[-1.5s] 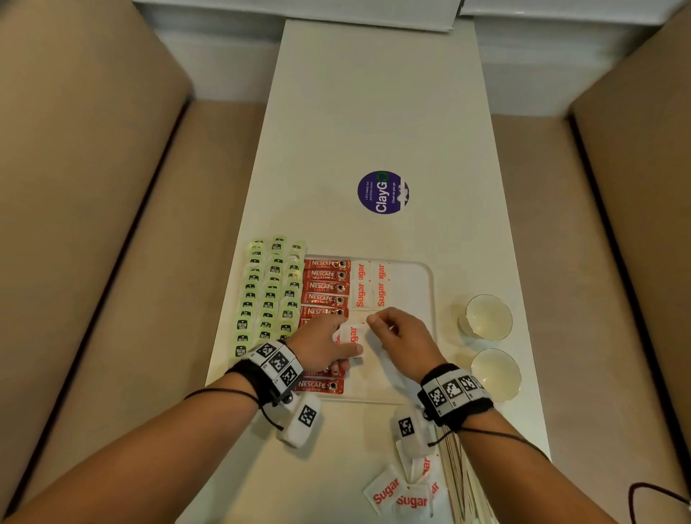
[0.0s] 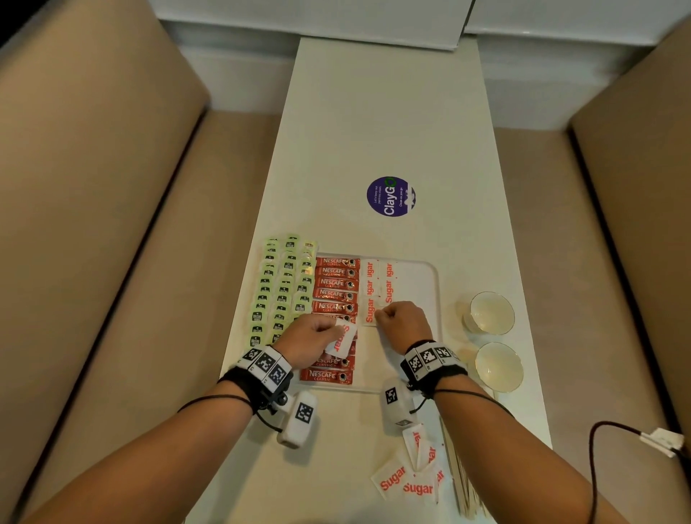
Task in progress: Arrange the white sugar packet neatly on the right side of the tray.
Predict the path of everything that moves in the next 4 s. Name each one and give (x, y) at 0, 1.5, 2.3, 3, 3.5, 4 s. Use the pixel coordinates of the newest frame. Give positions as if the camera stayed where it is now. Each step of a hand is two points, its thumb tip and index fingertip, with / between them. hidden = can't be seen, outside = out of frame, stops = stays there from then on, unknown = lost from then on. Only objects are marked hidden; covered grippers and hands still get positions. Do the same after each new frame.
white sugar packet: (342, 338) (359, 335) (389, 315) (391, 309) stops
left hand: (341, 330)/(346, 337) (357, 348)/(359, 346) (367, 327)/(368, 314) (368, 316)/(371, 283) (366, 317)/(369, 283) (371, 325)/(371, 293)
right hand: (379, 312)/(382, 331) (373, 337)/(372, 336) (396, 317)/(395, 325) (398, 310)/(399, 326) (396, 309)/(401, 327) (396, 320)/(400, 324)

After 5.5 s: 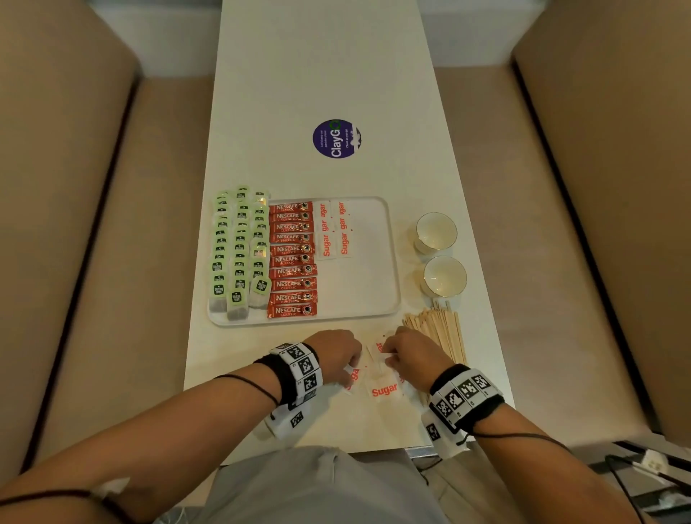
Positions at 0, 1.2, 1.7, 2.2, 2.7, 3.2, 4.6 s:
white sugar packet: (380, 347) (327, 303) (313, 292) (332, 267) stops
white sugar packet: (353, 377) (304, 298) (288, 287) (281, 278) (287, 274) (294, 284) (329, 274)
left hand: (352, 382)/(352, 366) (319, 307)/(321, 292) (307, 289)/(308, 280) (294, 275)/(299, 272) (284, 273)/(299, 276) (290, 276)/(291, 283) (315, 267)/(318, 269)
right hand: (387, 355)/(382, 348) (337, 287)/(325, 291) (319, 295)/(323, 305) (335, 268)/(337, 280) (332, 264)/(336, 275) (332, 267)/(339, 278) (336, 274)/(339, 284)

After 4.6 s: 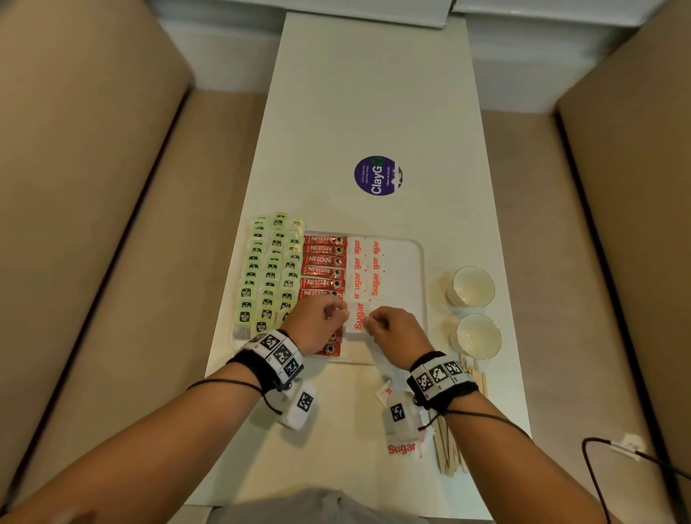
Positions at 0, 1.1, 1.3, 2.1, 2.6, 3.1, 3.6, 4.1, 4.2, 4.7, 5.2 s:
white sugar packet: (358, 318) (376, 306) stops
white sugar packet: (402, 448) (402, 448) (402, 448) (402, 448) (398, 451) (393, 440) (369, 386) (348, 358) (350, 355) (346, 353) (358, 327)
white sugar packet: (387, 393) (387, 393) (387, 393) (387, 393) (394, 398) (368, 400) (334, 374) (331, 352) (332, 349) (328, 343) (324, 337)
left hand: (346, 309)/(348, 310) (351, 313)/(354, 281) (351, 313)/(355, 282) (385, 379)/(390, 356) (391, 401)/(401, 374) (360, 406)/(348, 399) (338, 385)/(340, 383) (342, 344)/(348, 348) (343, 350)/(350, 346) (341, 347)/(350, 341) (324, 338)/(334, 334)
right hand: (366, 318)/(367, 329) (383, 306)/(388, 321) (384, 306)/(389, 321) (410, 384)/(410, 381) (399, 455)/(398, 428) (391, 441)/(396, 433) (361, 393)/(369, 390) (345, 361)/(354, 361) (347, 358)/(353, 352) (352, 338)/(358, 357) (365, 326)/(368, 341)

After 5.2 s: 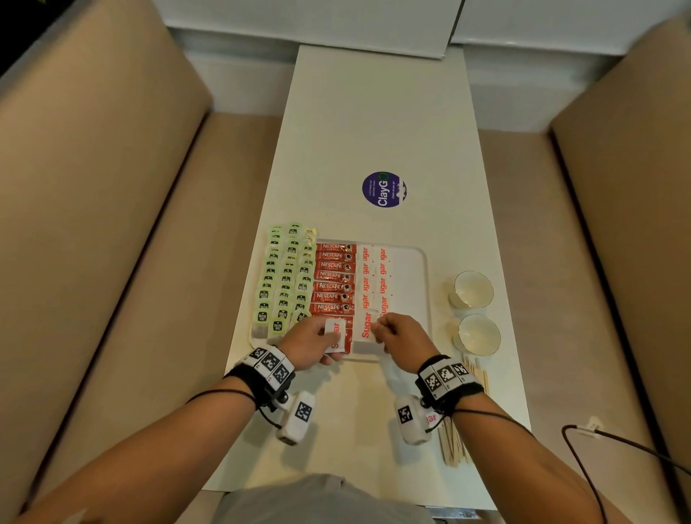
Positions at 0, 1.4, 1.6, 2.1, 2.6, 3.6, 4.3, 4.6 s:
white sugar packet: (336, 334) (329, 337) (330, 338) (329, 340) (333, 343) (380, 327) stops
left hand: (337, 335)/(345, 331) (325, 342)/(332, 335) (325, 343)/(332, 336) (325, 345)/(332, 336) (328, 349)/(335, 342) (359, 329)/(362, 321) (362, 333)/(364, 300) (362, 334)/(364, 302)
right hand: (374, 324)/(377, 338) (372, 323)/(377, 334) (371, 324)/(375, 334) (371, 322)/(376, 335) (371, 320)/(375, 331) (386, 324)/(389, 337) (389, 321)/(398, 340) (388, 321)/(397, 339)

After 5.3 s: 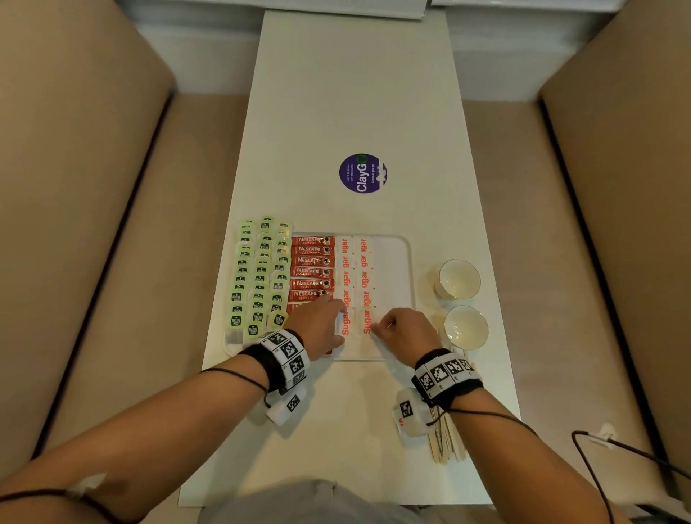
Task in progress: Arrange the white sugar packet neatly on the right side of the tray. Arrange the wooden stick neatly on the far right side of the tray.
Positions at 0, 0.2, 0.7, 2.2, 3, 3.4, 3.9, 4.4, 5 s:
white sugar packet: (410, 421) (410, 421) (407, 424) (298, 354) (352, 340) stops
bunch of wooden stir sticks: (447, 427) (447, 427) (447, 427) (447, 427) (447, 427) (447, 427) (447, 427) (447, 427) (469, 421)
left hand: (344, 336)/(345, 308) (350, 357)/(351, 333) (365, 406)/(370, 383) (291, 368)/(276, 374) (340, 340)/(338, 350) (345, 338)/(341, 356) (343, 343)/(338, 353) (376, 373)/(363, 382) (442, 426)/(422, 406)
right hand: (371, 324)/(383, 333) (383, 350)/(389, 346) (410, 426)/(402, 402) (309, 349)/(303, 353) (357, 348)/(368, 365) (366, 343)/(372, 360) (364, 344)/(372, 359) (427, 365)/(426, 373) (483, 393)/(491, 410)

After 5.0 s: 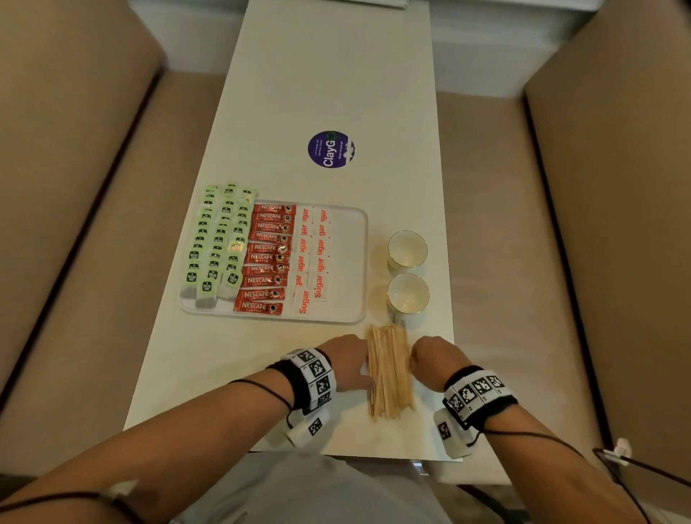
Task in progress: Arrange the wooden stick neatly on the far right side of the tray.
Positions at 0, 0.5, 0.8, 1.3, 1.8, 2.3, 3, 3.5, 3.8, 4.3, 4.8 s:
bunch of wooden stir sticks: (390, 370) (356, 356) (338, 355) (319, 363) (313, 362) (314, 357) (312, 350) (311, 328) (313, 322) (312, 321) (323, 312)
left hand: (375, 382)/(361, 365) (347, 393)/(338, 353) (320, 386)/(326, 346) (309, 372)/(314, 353) (308, 365)/(311, 354) (309, 358)/(303, 358) (311, 353)/(301, 349) (314, 336)/(308, 335) (320, 329)/(309, 335) (326, 335)/(320, 326) (333, 308)/(324, 306)
right hand: (421, 357)/(425, 371) (374, 376)/(370, 385) (349, 380)/(334, 384) (327, 382)/(325, 351) (322, 359)/(328, 357) (319, 357)/(329, 356) (316, 351)/(326, 347) (317, 301)/(331, 315) (321, 279)/(329, 309) (321, 294)/(330, 316) (328, 291)/(334, 311)

